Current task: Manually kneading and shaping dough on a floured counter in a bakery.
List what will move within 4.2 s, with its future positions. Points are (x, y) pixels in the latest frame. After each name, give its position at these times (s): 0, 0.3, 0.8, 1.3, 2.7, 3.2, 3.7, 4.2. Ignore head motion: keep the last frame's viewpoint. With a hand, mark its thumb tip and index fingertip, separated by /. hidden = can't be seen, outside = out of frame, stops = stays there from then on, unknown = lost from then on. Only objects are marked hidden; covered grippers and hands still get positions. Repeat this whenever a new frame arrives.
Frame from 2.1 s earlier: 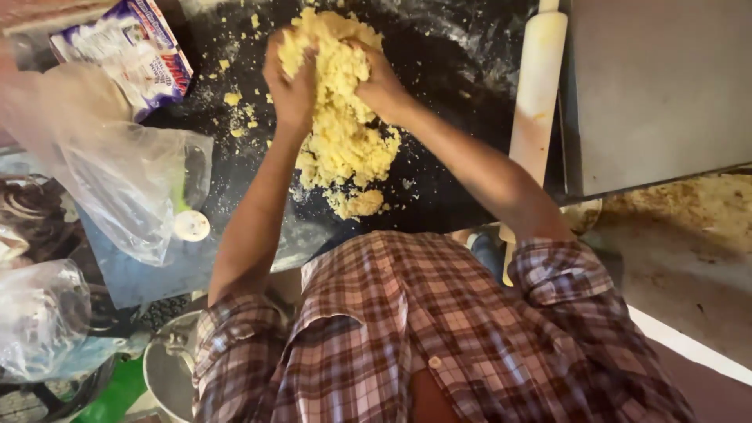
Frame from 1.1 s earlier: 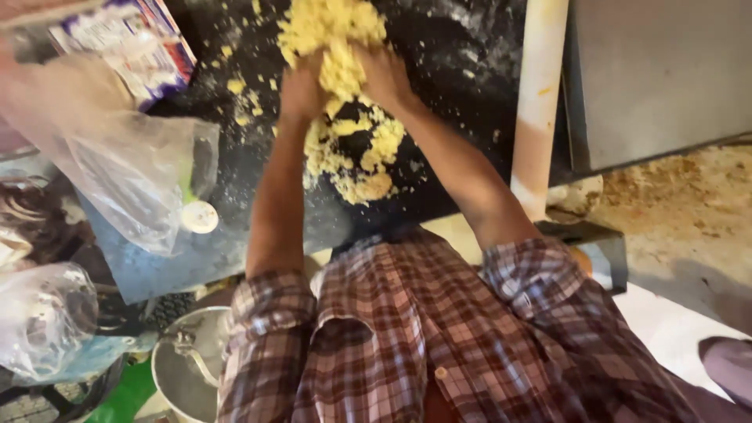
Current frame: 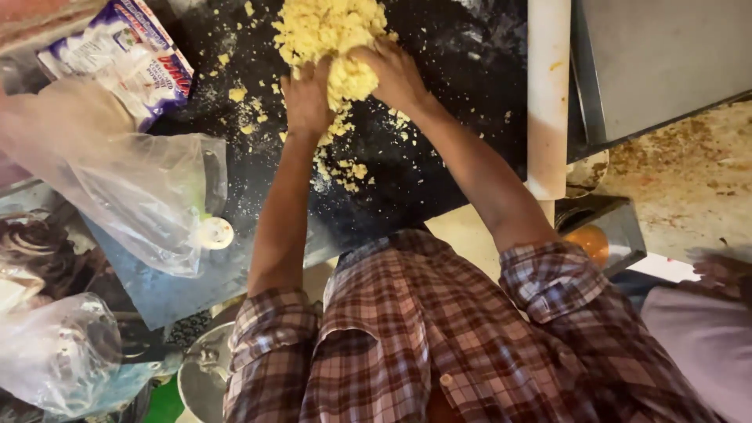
yellow dough: (334, 47) (336, 48) (333, 67) (314, 70) (337, 113) (342, 123) (334, 113) (335, 132)
left hand: (319, 106)/(328, 52) (343, 123)/(326, 66) (320, 124)/(322, 92) (330, 151)/(325, 127) (283, 16)/outside (277, 12)/(262, 2) (341, 152)/(298, 99) (319, 122)/(292, 74)
right hand: (371, 74)/(351, 49) (369, 104)/(352, 63) (386, 88)/(374, 64) (360, 122)/(337, 113) outside (295, 16)/outside (336, 146)/(304, 121) (337, 115)/(302, 80)

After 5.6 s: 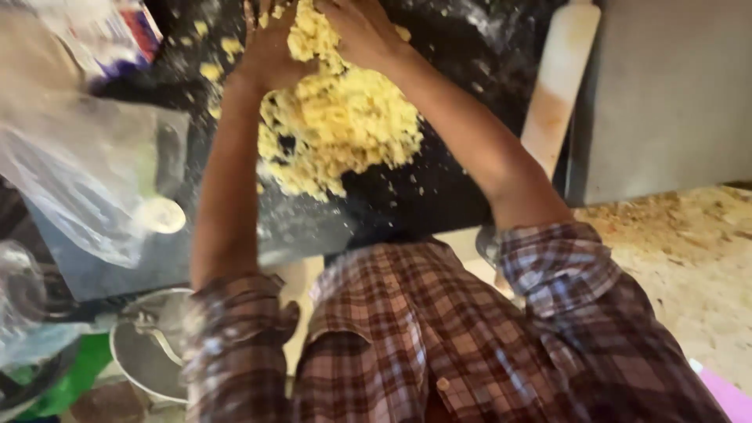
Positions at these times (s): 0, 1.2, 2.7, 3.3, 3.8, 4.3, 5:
yellow dough: (335, 100) (352, 59) (357, 47) (359, 110) (354, 117) (330, 52) (337, 110)
left hand: (318, 59)/outside (321, 57)/(321, 3) (354, 57)/outside (343, 163)/(340, 134) (358, 146)/(341, 102) (325, 75)/(296, 31) (332, 166)/(331, 137)

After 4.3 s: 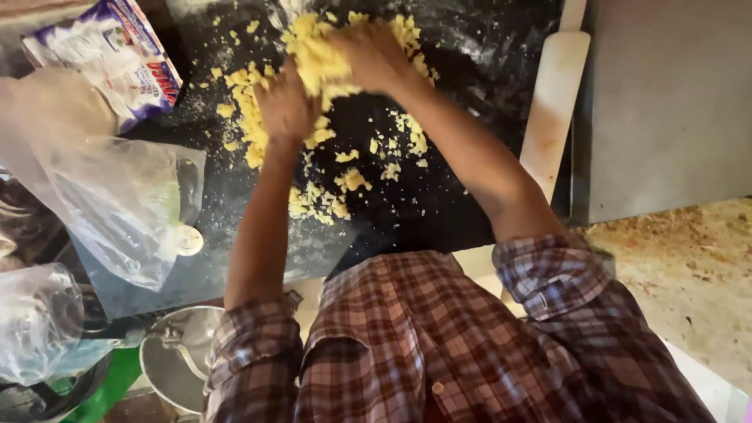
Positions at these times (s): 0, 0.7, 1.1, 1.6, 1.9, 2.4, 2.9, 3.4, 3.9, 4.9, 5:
yellow dough: (322, 68) (331, 125) (343, 125) (335, 136) (342, 154) (336, 156) (337, 150) (340, 152) (359, 145) (330, 127) (323, 126)
purple and white packet: (108, 61) (108, 61) (108, 61) (108, 61) (108, 61) (88, 66) (74, 78) stops
left hand: (319, 91)/(287, 51) (330, 180)/(328, 151) (353, 136)/(340, 111) (366, 140)/(347, 106) (346, 143)/(325, 105) (166, 74)/(155, 52) (200, 58)/(172, 38) (242, 73)/(240, 40) (316, 55)/(329, 38) (282, 101)/(264, 78) (279, 95)/(274, 63)
right hand: (329, 92)/(328, 36) (390, 135)/(372, 135) (365, 120)/(365, 92) (377, 107)/(372, 85) (393, 134)/(389, 110) (396, 137)/(399, 105) (397, 135)/(403, 102) (397, 136)/(406, 101) (417, 130)/(426, 101) (346, 151)/(344, 78) (339, 158)/(335, 78)

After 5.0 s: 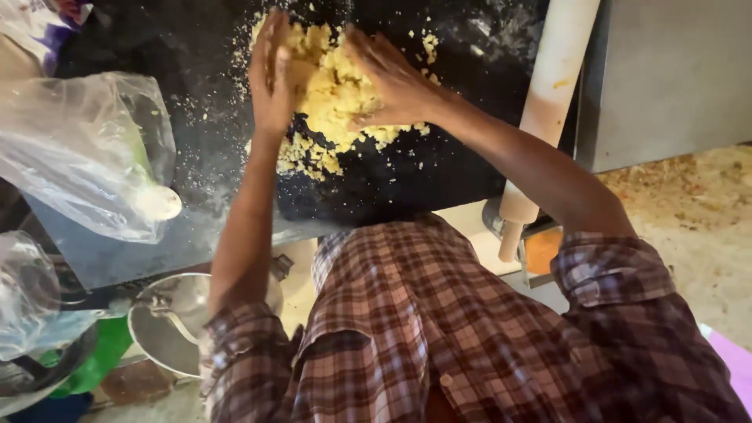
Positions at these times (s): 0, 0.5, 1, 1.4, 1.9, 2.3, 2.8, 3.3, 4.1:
yellow dough: (331, 89) (334, 118) (347, 91) (357, 84) (361, 62) (366, 80) (370, 97) outside (356, 62)
left hand: (282, 53)/(273, 12) (269, 10)/outside (367, 96)/(331, 46) (360, 77)/(335, 11) (358, 41)/outside (366, 78)/(343, 19) (392, 94)/(360, 55) outside (337, 34)/(318, 9)
right hand: (349, 126)/(345, 32) (276, 77)/(257, 16) (362, 126)/(352, 46) (361, 80)/(357, 5) unknown

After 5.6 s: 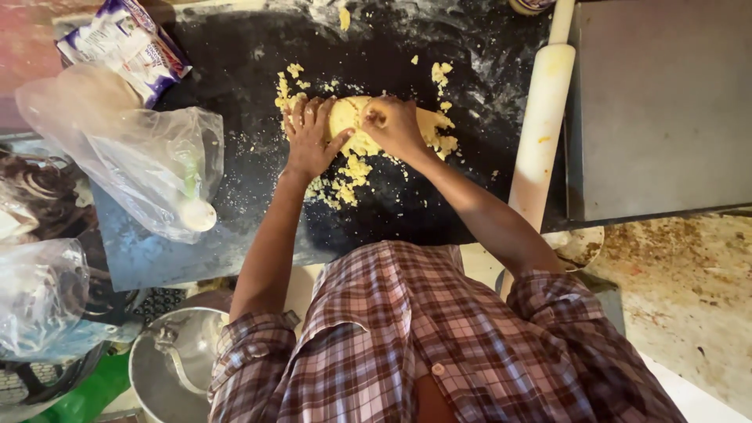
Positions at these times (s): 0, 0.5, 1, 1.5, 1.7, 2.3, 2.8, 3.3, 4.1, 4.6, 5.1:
yellow dough: (355, 125) (362, 123) (369, 124) (377, 126) (379, 127) (375, 124) (378, 147) (375, 172) (374, 136) (366, 82) (370, 130)
left hand: (352, 134)/(331, 98) (347, 131)/(327, 97) (346, 133)/(328, 101) (350, 132)/(330, 101) (352, 132)/(331, 100) (369, 153)/(356, 96) (356, 183)/(344, 134) (370, 208)/(360, 168) (374, 153)/(357, 123) (363, 95)/(340, 69) (361, 176)/(353, 147)
right hand: (365, 125)/(367, 122) (387, 119)/(383, 113) (433, 113)/(413, 131) (487, 262)/(484, 251) (513, 262)/(508, 261) (381, 150)/(397, 96) (393, 175)/(397, 139) (393, 209)/(396, 174) (383, 152)/(376, 127) (373, 121)/(369, 68) (397, 160)/(390, 143)

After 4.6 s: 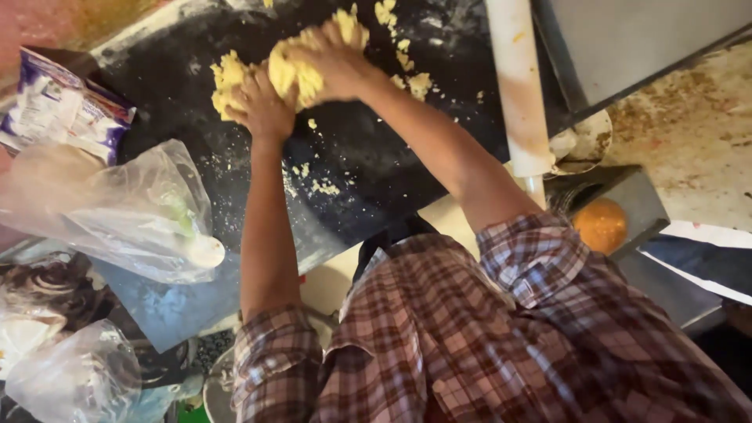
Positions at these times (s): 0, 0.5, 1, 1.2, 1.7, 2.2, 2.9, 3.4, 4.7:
yellow dough: (294, 71) (317, 121) (312, 125) (317, 134) (300, 89) (319, 137) (328, 150) (317, 146) (291, 149)
left hand: (297, 85)/(263, 67) (326, 172)/(306, 145) (286, 140)/(262, 116) (319, 156)/(289, 129) (288, 74)/(265, 70) (322, 175)/(296, 148) (294, 172)/(284, 152) (290, 154)/(274, 156) (298, 177)/(263, 147)
right hand: (317, 110)/(290, 55) (357, 140)/(342, 127) (332, 158)/(320, 106) (334, 178)/(323, 135) (312, 109)/(301, 57) (355, 162)/(339, 144) (352, 163)/(345, 121) (330, 171)/(308, 123) (321, 154)/(299, 123)

